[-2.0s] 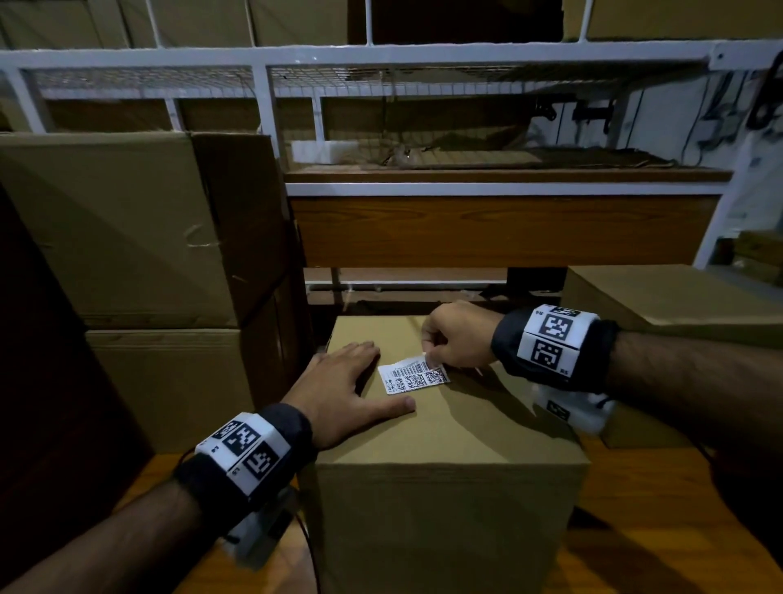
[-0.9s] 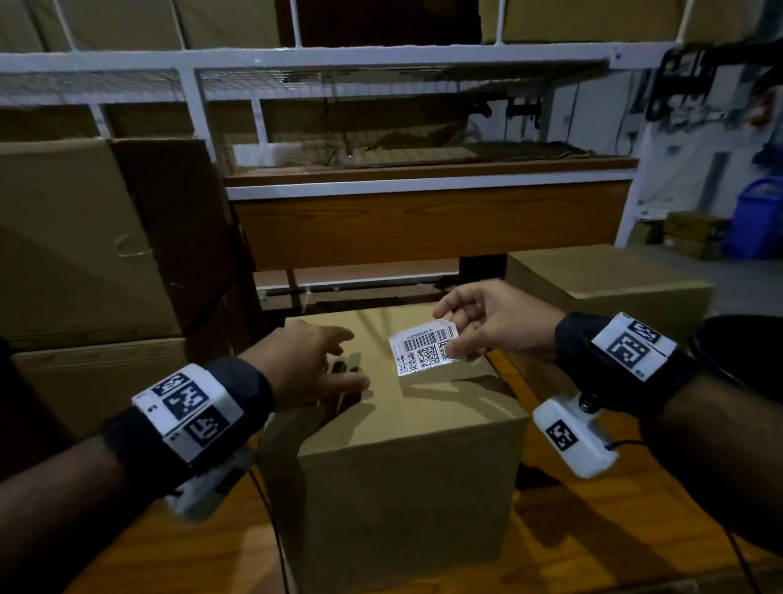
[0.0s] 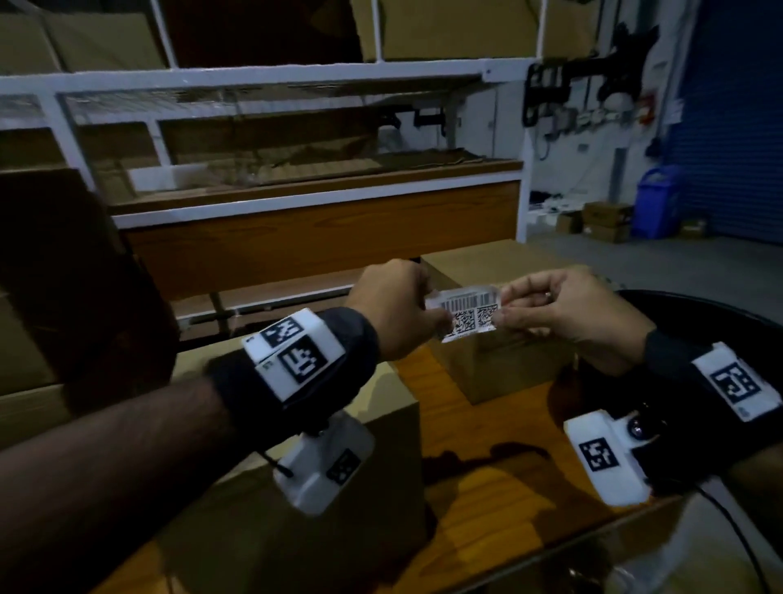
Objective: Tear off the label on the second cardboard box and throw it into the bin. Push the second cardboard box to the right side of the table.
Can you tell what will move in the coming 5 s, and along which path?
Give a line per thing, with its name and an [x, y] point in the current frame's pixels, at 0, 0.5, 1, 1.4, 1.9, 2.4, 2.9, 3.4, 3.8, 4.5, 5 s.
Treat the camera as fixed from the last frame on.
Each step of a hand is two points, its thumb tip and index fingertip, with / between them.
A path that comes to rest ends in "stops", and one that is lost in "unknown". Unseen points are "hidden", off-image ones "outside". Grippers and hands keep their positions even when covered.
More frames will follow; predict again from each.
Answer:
white label with QR codes: [466, 311] [684, 317] [688, 364] [685, 372] hidden hidden hidden hidden hidden hidden hidden
left hand: [453, 311]/[442, 300] [652, 324]/[638, 319] [646, 354]/[632, 345] [617, 334]/[599, 324] [578, 335]/[554, 322] [366, 408]/[347, 388] [272, 417]/[256, 407] [226, 511]/[236, 390] [228, 513]/[222, 396] [246, 511]/[223, 393] [235, 504]/[225, 389]
right hand: [498, 325]/[495, 308] [719, 316]/[728, 310] [702, 357]/[705, 357] [679, 358]/[695, 353] [626, 315]/[632, 322] [355, 377]/[346, 366] [275, 418]/[281, 383] [249, 434]/[252, 385] [240, 418]/[243, 371] [264, 428]/[273, 369] [276, 433]/[291, 374]

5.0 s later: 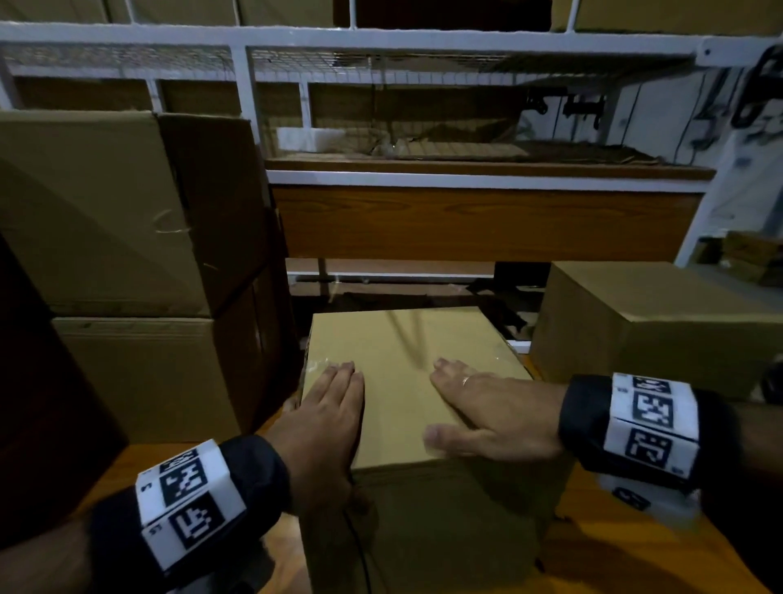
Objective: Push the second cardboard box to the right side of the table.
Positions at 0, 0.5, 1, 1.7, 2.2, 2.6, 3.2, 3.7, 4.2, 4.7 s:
plain cardboard box: [422, 453] [426, 445] [451, 409] [504, 368] [512, 354] [509, 348] [508, 347] [502, 345] [503, 343] [492, 319]
left hand: [361, 489]/[363, 366] [354, 482]/[369, 364] [402, 432]/[401, 337] [457, 352]/[475, 310] [482, 335]/[493, 299] [486, 327]/[496, 296] [485, 321]/[496, 292] [481, 323]/[490, 300] [470, 347]/[466, 303] [353, 381]/[338, 312]
right hand: [425, 434]/[426, 367] [453, 462]/[448, 366] [478, 412]/[489, 337] [553, 355]/[556, 325] [572, 340]/[564, 306] [566, 334]/[559, 302] [562, 330]/[558, 297] [558, 331]/[558, 298] [535, 321]/[530, 300] [392, 377]/[395, 328]

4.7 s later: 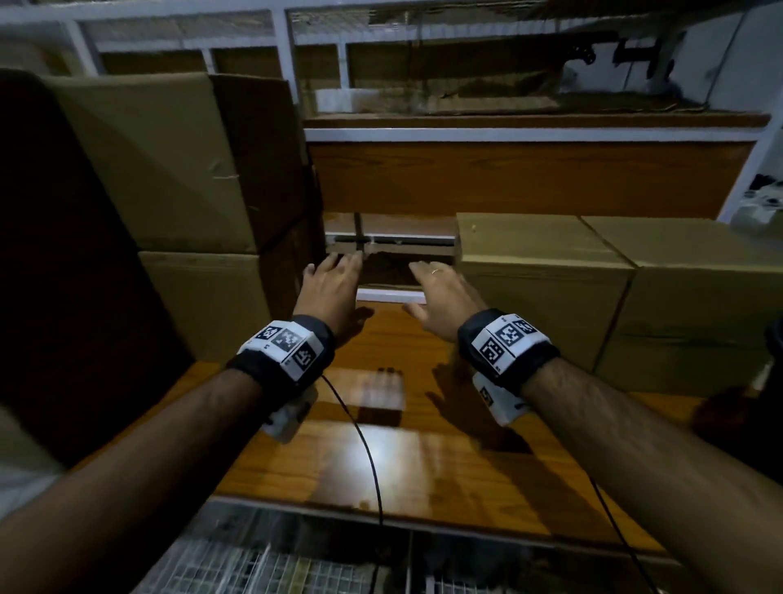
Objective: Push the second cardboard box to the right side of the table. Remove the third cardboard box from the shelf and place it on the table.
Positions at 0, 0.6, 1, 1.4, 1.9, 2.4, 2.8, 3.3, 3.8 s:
stapled cardboard box: [55, 208] [55, 208] [55, 208] [55, 208] [55, 208] [127, 215] [130, 215] [149, 216] [143, 214]
left hand: [371, 305]/[360, 246] [133, 341]/[99, 265] outside outside outside outside outside outside outside
right hand: [403, 302]/[409, 262] [151, 328]/[171, 273] outside/[4, 196] outside outside outside outside outside outside

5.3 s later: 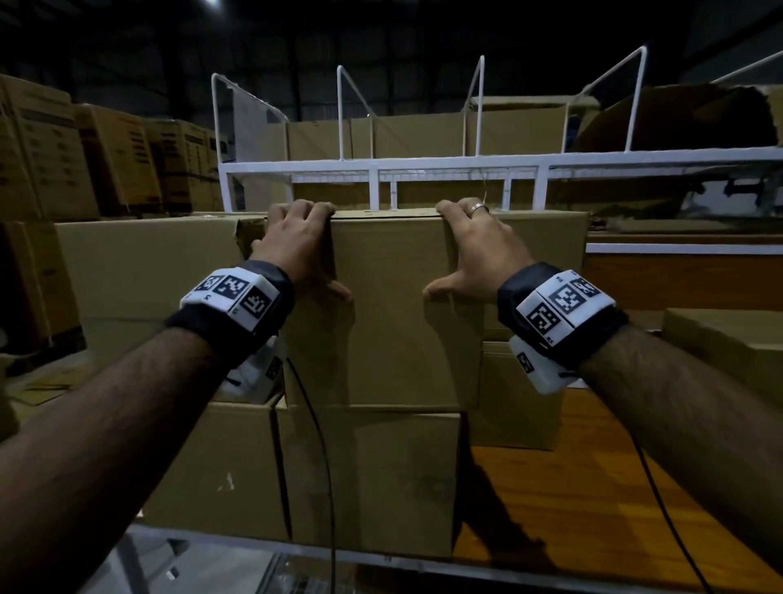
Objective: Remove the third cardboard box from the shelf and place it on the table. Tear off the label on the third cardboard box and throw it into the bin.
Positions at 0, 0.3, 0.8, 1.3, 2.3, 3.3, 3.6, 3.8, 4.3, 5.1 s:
stapled cardboard box: [379, 311] [380, 312] [385, 308] [467, 283] [762, 492] [714, 483] [705, 476] [703, 474] [706, 475] [738, 476]
left hand: [353, 296]/[334, 205] [353, 298]/[339, 208] [362, 290]/[347, 202] [450, 262]/[433, 158] outside/[757, 393] [730, 508]/[722, 435] [717, 516]/[712, 439] [718, 522]/[707, 441] [747, 553]/[708, 450] [780, 447]/[748, 443]
right hand: [422, 295]/[441, 212] [418, 296]/[440, 211] [424, 287]/[452, 209] [527, 253]/[571, 162] outside outside outside outside outside outside

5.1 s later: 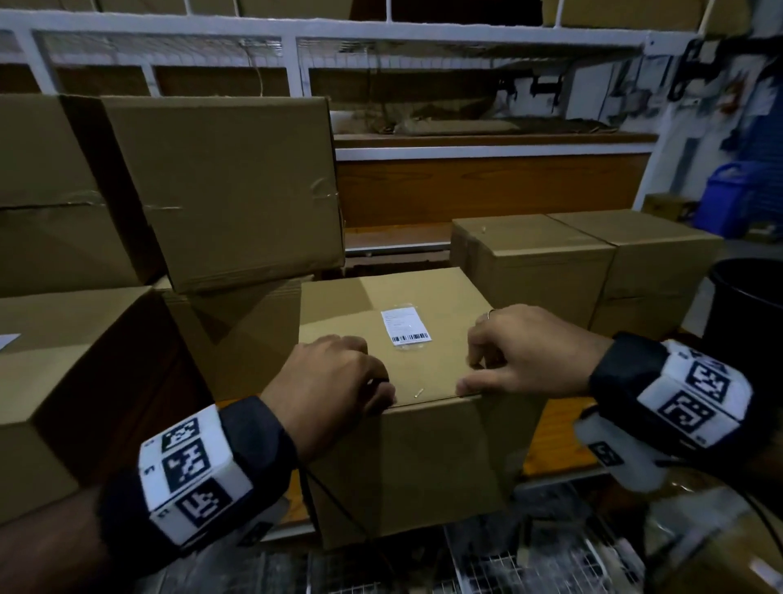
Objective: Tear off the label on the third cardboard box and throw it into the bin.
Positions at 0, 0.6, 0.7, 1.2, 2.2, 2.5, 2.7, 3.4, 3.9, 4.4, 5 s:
white barcode label: [405, 325] [405, 325] [405, 325] [405, 325] [405, 316] [406, 306] [416, 306] [439, 296] [466, 279] [672, 264] outside
left hand: [401, 385]/[395, 379] [395, 352]/[368, 308] [399, 353]/[369, 299] [409, 344]/[373, 298] [410, 341]/[374, 299] [407, 343]/[374, 298] [408, 341]/[372, 298] [428, 300]/[413, 286] [452, 284]/[445, 277] [604, 285]/[597, 257] [751, 282]/[758, 269]
right hand: [451, 387]/[471, 367] [428, 323]/[424, 297] [419, 322]/[411, 291] [405, 308]/[400, 295] [392, 294]/[395, 301] [394, 298]/[396, 289] [406, 302]/[399, 285] [429, 284]/[425, 277] [476, 284]/[463, 283] [617, 283]/[601, 279] [777, 278]/outside

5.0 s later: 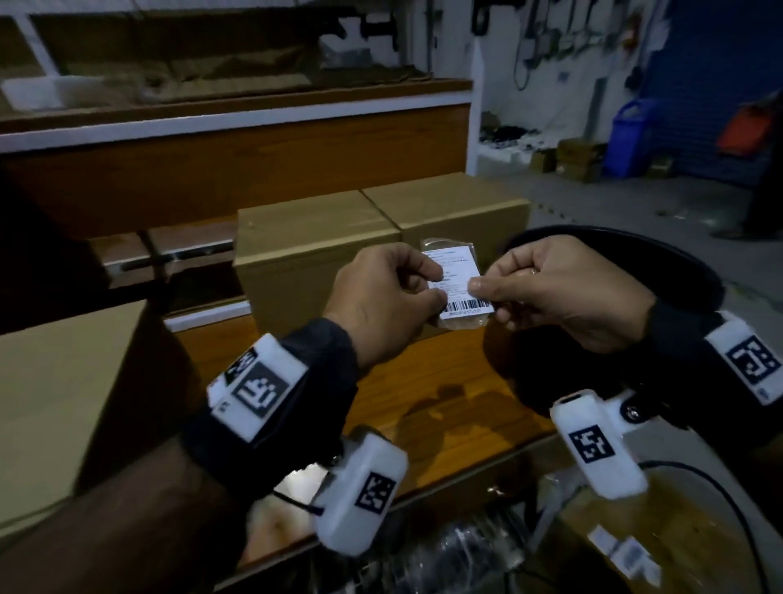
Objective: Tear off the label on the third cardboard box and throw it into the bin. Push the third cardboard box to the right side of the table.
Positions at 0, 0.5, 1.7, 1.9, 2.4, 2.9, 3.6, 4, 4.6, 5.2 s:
stapled cardboard box: [80, 416] [80, 416] [80, 416] [80, 416] [80, 416] [80, 416] [80, 416] [80, 416] [80, 416] outside
white barcode label: [456, 282] [597, 260] hidden hidden hidden hidden hidden hidden hidden hidden
left hand: [442, 296]/[440, 280] [581, 271]/[580, 260] [177, 342]/[156, 301] [9, 410]/outside outside outside outside outside outside outside/[1, 411]
right hand: [465, 290]/[479, 292] [607, 268]/[616, 271] [207, 312]/[212, 324] [36, 385]/[43, 381] outside outside outside outside outside [80, 514]/[72, 379]

